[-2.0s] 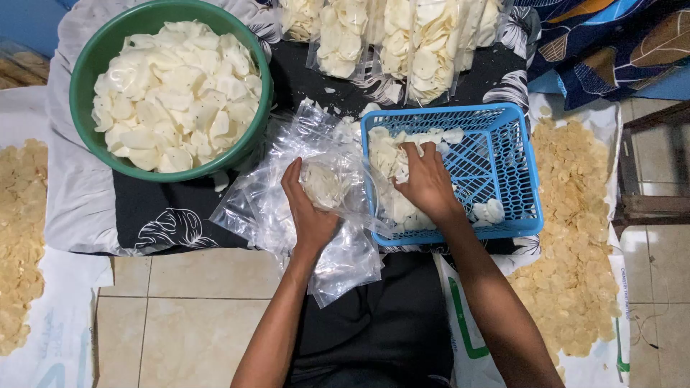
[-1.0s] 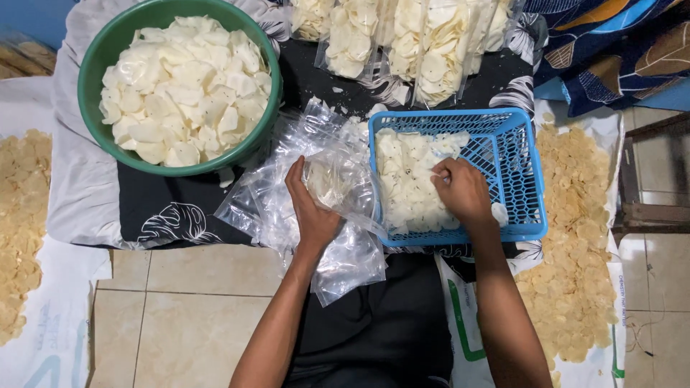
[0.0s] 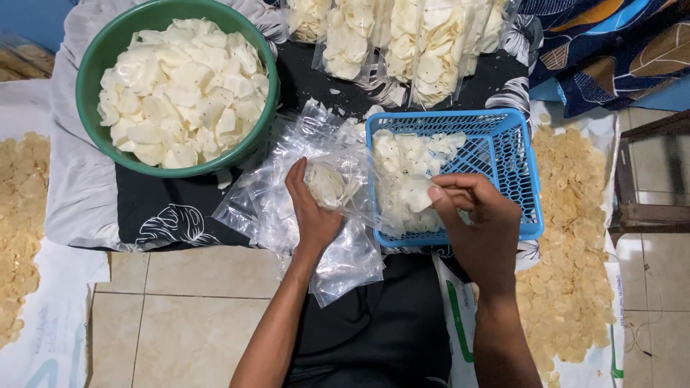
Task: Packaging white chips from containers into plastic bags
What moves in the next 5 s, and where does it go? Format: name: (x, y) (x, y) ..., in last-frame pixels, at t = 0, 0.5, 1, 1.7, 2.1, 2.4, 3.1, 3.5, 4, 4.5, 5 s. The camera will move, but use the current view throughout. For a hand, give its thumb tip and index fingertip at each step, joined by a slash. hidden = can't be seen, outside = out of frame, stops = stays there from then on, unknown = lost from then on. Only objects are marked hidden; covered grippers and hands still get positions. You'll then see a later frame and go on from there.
clear plastic bag of chips: (332, 183) (329, 183) (322, 179) (327, 185) (328, 182) (329, 183) (330, 182) (320, 178) stops
white chip: hidden hidden hidden hidden hidden (419, 158) (368, 181) hidden hidden hidden hidden
right hand: (434, 192)/(437, 180) (415, 189)/(405, 180) (446, 198)/(461, 177) (447, 166)/(444, 141) (421, 171)/(426, 154) (425, 166)/(430, 157) (365, 192)/(370, 180) (445, 175)/(443, 158) (383, 218)/(388, 144) (428, 176)/(431, 157) (443, 167)/(453, 148)

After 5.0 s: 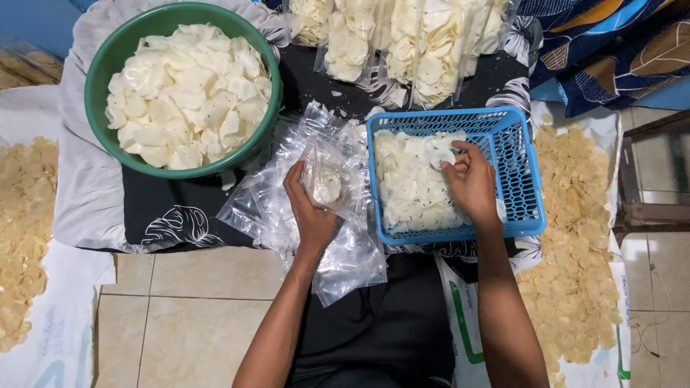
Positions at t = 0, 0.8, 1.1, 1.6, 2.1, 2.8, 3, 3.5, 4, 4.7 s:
clear plastic bag of chips: (327, 182) (331, 183) (333, 184) (332, 182) (332, 184) (333, 186) (333, 184) (334, 184) (336, 184) (324, 166)
white chip: (442, 155) (431, 166) (389, 189) hidden hidden hidden hidden hidden hidden hidden
left hand: (345, 190)/(306, 164) (342, 197)/(309, 161) (343, 201)/(311, 162) (341, 200)/(308, 163) (339, 201)/(309, 163) (341, 202)/(311, 164) (338, 204)/(310, 163) (343, 205)/(312, 164) (343, 205)/(311, 163) (344, 191)/(305, 162)
right hand: (446, 167)/(455, 148) (442, 169)/(443, 163) (397, 198)/(401, 187) (446, 152)/(443, 143) (423, 177)/(421, 169) (405, 190)/(404, 176) (415, 185)/(420, 177) (436, 175)/(437, 166) (396, 188)/(398, 176) (444, 199)/(443, 193)

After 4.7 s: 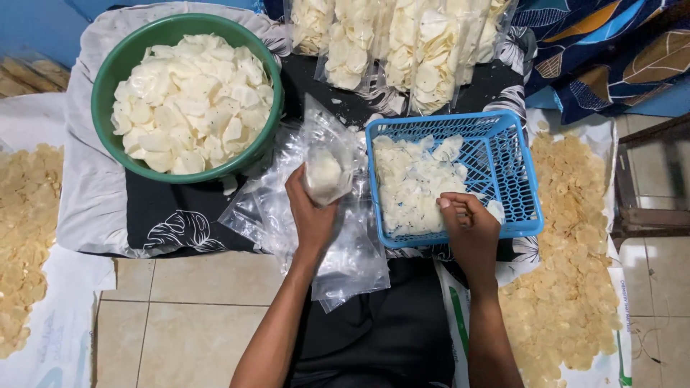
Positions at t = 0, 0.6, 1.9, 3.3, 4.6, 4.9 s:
clear plastic bag of chips: (326, 167) (327, 176) (337, 182) (338, 185) (345, 186) (335, 182)
left hand: (345, 193)/(307, 163) (346, 195)/(315, 168) (350, 197)/(316, 171) (350, 199)/(317, 172) (343, 207)/(319, 171) (346, 198)/(315, 170)
right hand: (443, 201)/(442, 195) (448, 205)/(466, 186) (432, 184)/(438, 179) (436, 224)/(442, 214) (386, 177)/(394, 149) (439, 173)/(443, 164)

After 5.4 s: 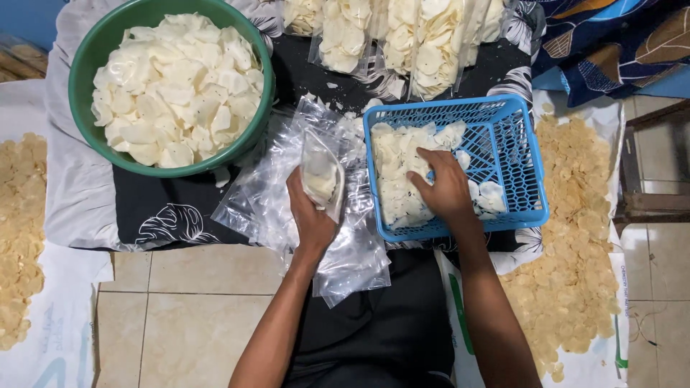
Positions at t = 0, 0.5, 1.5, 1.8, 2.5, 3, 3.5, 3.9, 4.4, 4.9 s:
clear plastic bag of chips: (321, 178) (330, 172) (338, 174) (339, 174) (339, 173) (337, 174) (338, 173) stops
white chip: hidden (428, 153) (398, 172) hidden hidden hidden hidden hidden hidden hidden
white chip: hidden hidden hidden hidden hidden hidden hidden (422, 165) (436, 156) hidden
right hand: (410, 175)/(418, 152) (427, 156)/(423, 153) (403, 173)/(417, 172) (370, 173)/(368, 164) (424, 176)/(427, 160) (419, 168)/(428, 152) (411, 185)/(419, 166) (419, 172)/(423, 168) (441, 158)/(438, 160) (384, 172)/(371, 161)

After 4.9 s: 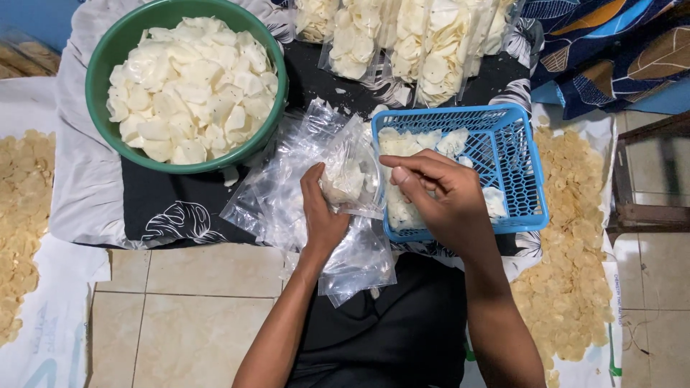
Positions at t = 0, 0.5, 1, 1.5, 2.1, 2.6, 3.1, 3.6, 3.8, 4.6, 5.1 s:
white chip: hidden hidden (438, 171) (446, 164) (397, 157) hidden hidden hidden hidden hidden hidden
white chip: hidden hidden hidden hidden hidden hidden hidden (407, 163) (429, 166) hidden hidden
right hand: (398, 172)/(386, 161) (427, 202)/(435, 193) (433, 175)/(437, 171) (445, 168)/(445, 170) (401, 168)/(411, 157) (442, 160)/(440, 153) (399, 185)/(415, 154) (414, 176)/(413, 160) (428, 178)/(428, 161) (425, 190)/(438, 177) (443, 183)/(443, 170)

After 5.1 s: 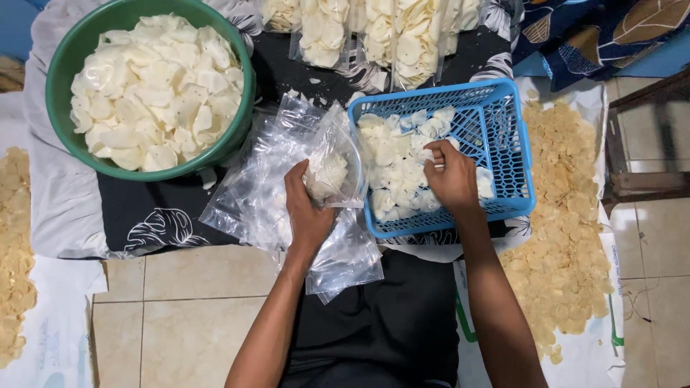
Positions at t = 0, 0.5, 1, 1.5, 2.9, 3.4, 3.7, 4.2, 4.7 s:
clear plastic bag of chips: (332, 169) (333, 170) (332, 168) (330, 167) (335, 167) (335, 168) (334, 166) (316, 197) (328, 166)
right hand: (427, 165)/(427, 151) (410, 175)/(411, 163) (428, 160)/(421, 149) (377, 168)/(381, 148) (384, 143)/(374, 137) (373, 147)/(363, 136) (370, 138)/(347, 119) (424, 149)/(425, 135) (419, 167)/(415, 159)

